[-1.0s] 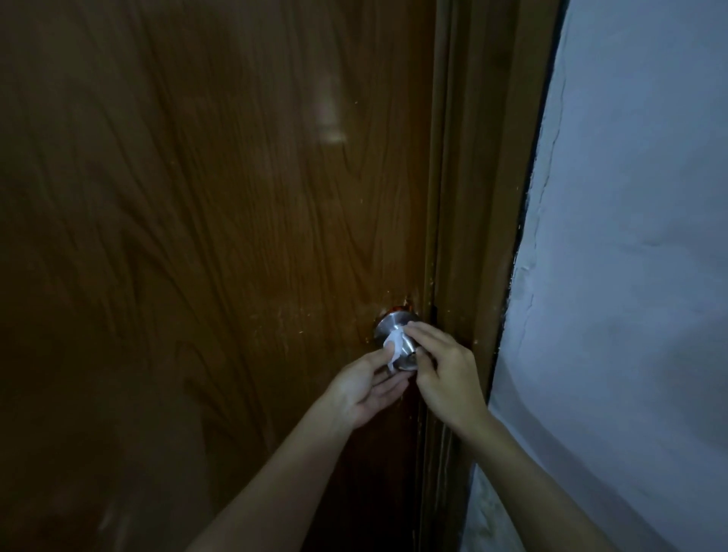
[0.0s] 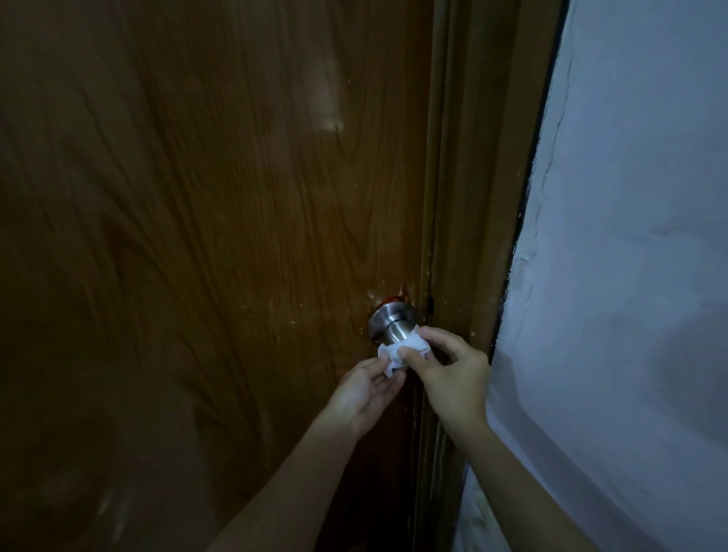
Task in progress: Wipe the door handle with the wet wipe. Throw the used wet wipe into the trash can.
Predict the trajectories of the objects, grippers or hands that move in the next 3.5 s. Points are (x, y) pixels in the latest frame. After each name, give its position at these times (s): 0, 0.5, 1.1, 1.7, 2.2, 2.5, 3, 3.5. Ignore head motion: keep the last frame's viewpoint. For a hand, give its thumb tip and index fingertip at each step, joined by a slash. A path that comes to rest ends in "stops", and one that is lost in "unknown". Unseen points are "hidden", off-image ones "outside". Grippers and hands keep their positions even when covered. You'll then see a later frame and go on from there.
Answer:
white wet wipe: (404, 351) (393, 361) (395, 431) outside hidden hidden outside hidden
left hand: (390, 356)/(399, 353) (385, 353)/(395, 349) (374, 433)/(390, 410) outside outside outside outside outside
right hand: (406, 350)/(418, 325) (402, 359)/(404, 350) (417, 443)/(406, 415) outside unknown

